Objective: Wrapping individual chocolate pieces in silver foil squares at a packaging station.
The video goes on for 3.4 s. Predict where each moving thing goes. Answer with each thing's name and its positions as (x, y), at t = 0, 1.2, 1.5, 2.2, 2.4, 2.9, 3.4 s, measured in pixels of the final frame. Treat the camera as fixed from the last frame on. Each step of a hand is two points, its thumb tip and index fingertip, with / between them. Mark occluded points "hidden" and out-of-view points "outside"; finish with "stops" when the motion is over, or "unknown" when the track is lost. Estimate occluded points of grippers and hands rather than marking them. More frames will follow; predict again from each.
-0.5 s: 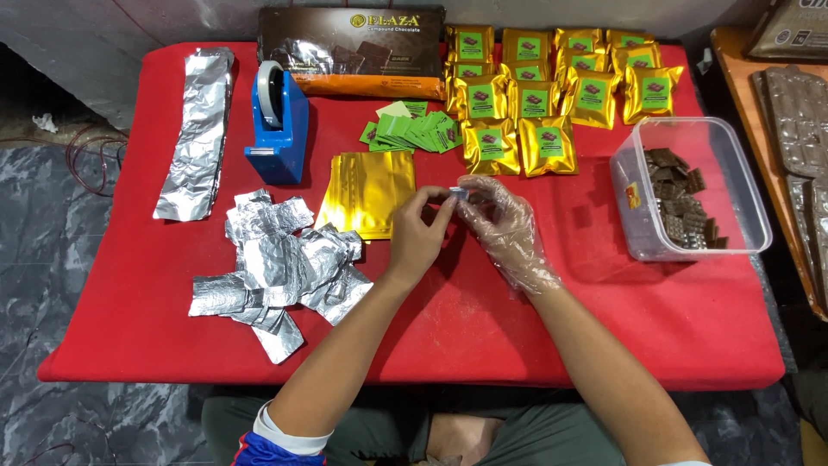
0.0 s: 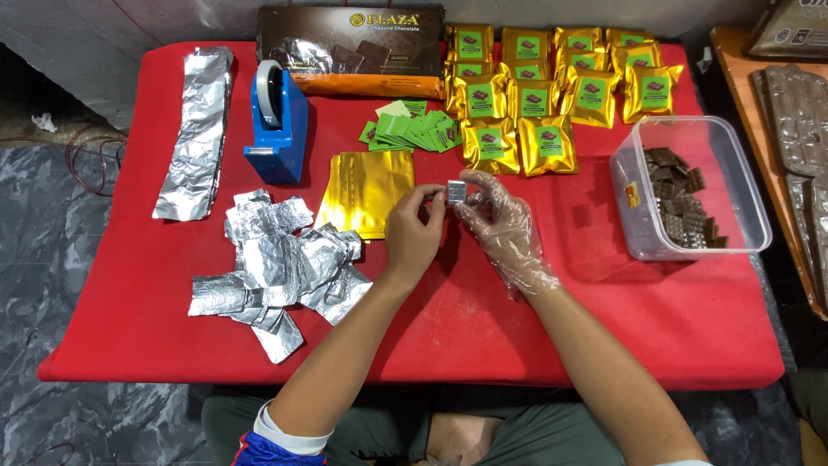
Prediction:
small foil-wrapped chocolate piece: (457, 193) (438, 195) stops
silver foil square: (340, 294) (340, 294) (340, 294) (331, 297) (331, 301) (329, 299) (374, 295)
left hand: (441, 196)/(446, 193) (462, 276)/(457, 269) (401, 331)/(407, 322) (320, 326)/(322, 323) (330, 332)/(321, 330) (320, 336)/(314, 340) (380, 320)/(369, 314)
right hand: (453, 208)/(461, 177) (444, 211)/(446, 188) (456, 234)/(453, 216) (457, 234)/(453, 222) (458, 234)/(452, 223) (458, 233)/(453, 224) (465, 224)/(460, 218)

